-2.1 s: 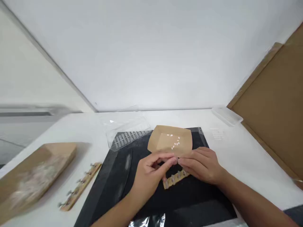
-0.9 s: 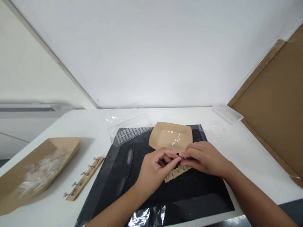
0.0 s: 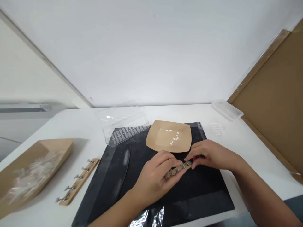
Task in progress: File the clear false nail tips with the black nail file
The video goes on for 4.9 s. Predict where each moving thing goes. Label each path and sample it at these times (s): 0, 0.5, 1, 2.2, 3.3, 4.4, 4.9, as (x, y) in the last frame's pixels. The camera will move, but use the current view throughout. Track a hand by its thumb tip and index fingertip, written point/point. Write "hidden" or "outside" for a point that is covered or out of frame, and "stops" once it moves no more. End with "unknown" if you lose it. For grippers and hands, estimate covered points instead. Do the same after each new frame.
left hand: (181, 170)/(182, 165) (181, 170)/(182, 168) (180, 169)/(183, 169) (176, 165)/(178, 167) (177, 165)/(178, 167) (181, 173)/(178, 166) (176, 175)/(177, 170)
right hand: (191, 166)/(185, 164) (191, 164)/(185, 163) (190, 164)/(184, 164) (190, 164)/(194, 165) (192, 169)/(187, 163) stops

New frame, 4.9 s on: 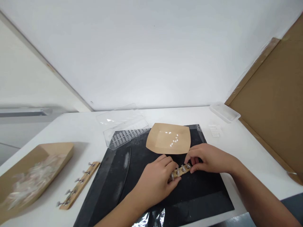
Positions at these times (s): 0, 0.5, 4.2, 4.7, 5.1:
wooden nail tip stand with metal pegs: (80, 185) (80, 185) (100, 172) (171, 162) (172, 165)
small brown paper tray with white bits: (169, 139) (169, 139) (169, 139) (170, 132) (173, 127)
left hand: (176, 176)/(177, 172) (179, 171)/(180, 165) (101, 180)/(101, 175) (169, 168)/(169, 163) (168, 170)/(168, 164)
right hand: (191, 173)/(187, 166) (188, 178)/(186, 165) (233, 165)/(229, 158) (179, 144)/(180, 145) (184, 148)/(181, 145)

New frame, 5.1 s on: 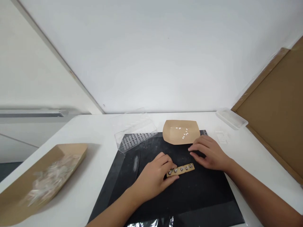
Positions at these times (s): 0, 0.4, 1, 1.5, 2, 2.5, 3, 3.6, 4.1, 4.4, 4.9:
left hand: (177, 175)/(177, 170) (177, 173)/(179, 167) (178, 172)/(179, 170) (177, 171)/(178, 170) (176, 170)/(177, 172) (176, 170)/(177, 173) (177, 170)/(176, 175) (175, 173)/(172, 173) (174, 173)/(169, 176) (174, 177)/(174, 175) (171, 172)/(172, 170)
right hand: (193, 154)/(190, 150) (191, 171)/(192, 169) (190, 167)/(189, 168) (190, 169)/(184, 163) (190, 168)/(184, 165) (191, 168)/(183, 163) (191, 168)/(183, 163) (190, 168)/(184, 163) (191, 168)/(184, 162) (192, 172)/(184, 160) (194, 168)/(186, 161)

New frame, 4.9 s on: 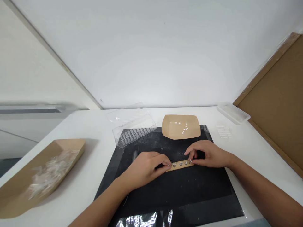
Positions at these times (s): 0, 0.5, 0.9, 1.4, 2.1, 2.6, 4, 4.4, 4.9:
left hand: (169, 167)/(170, 165) (169, 168)/(169, 167) (169, 171)/(171, 167) (167, 168)/(170, 167) (168, 166)/(170, 167) (174, 166)/(176, 166) (175, 166)/(177, 168) (176, 166)/(179, 165) (174, 164)/(176, 164)
right hand: (193, 163)/(185, 156) (194, 164)/(185, 157) (195, 164)/(187, 159) (195, 164)/(188, 160) (191, 168)/(185, 159) (188, 168)/(182, 162) (189, 168)/(183, 164) (185, 168)/(180, 163) (184, 165)/(178, 164)

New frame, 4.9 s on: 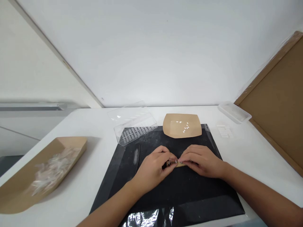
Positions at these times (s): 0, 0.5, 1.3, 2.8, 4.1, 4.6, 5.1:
strip of clear false nail tips: (225, 131) (225, 131) (225, 131) (215, 129) (175, 165) (176, 160) (176, 157)
left hand: (175, 162)/(177, 162) (176, 163)/(177, 163) (174, 163)/(177, 163) (161, 154)/(164, 136) (178, 169)/(178, 158) (179, 163)/(179, 160) (180, 161)/(182, 159)
right hand: (186, 163)/(179, 163) (183, 165)/(179, 163) (188, 169)/(183, 158) (213, 133)/(212, 125) (187, 160)/(183, 154) (184, 167)/(186, 155) (184, 161)/(183, 151)

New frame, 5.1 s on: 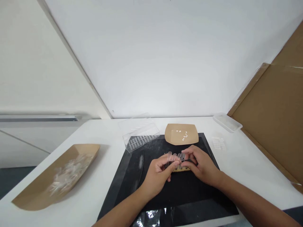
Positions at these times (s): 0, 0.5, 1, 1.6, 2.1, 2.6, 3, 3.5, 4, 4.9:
strip of clear false nail tips: (177, 159) (178, 155) (178, 153) (178, 154) (177, 154) (176, 153) (178, 155) stops
left hand: (179, 162)/(182, 162) (180, 157)/(183, 160) (178, 157)/(181, 156) (177, 157)/(179, 158) (177, 157)/(179, 156) (176, 156)/(178, 156) (177, 158)/(179, 159) (176, 158)/(178, 157) (177, 158)/(179, 157) (178, 158)/(180, 159)
right hand: (183, 164)/(182, 154) (182, 158)/(181, 155) (182, 157)/(181, 147) (181, 158)/(179, 150) (181, 157)/(179, 149) (182, 157)/(179, 148) (181, 157)/(178, 151) (183, 156)/(180, 148) (183, 157)/(179, 150) (182, 160)/(179, 150)

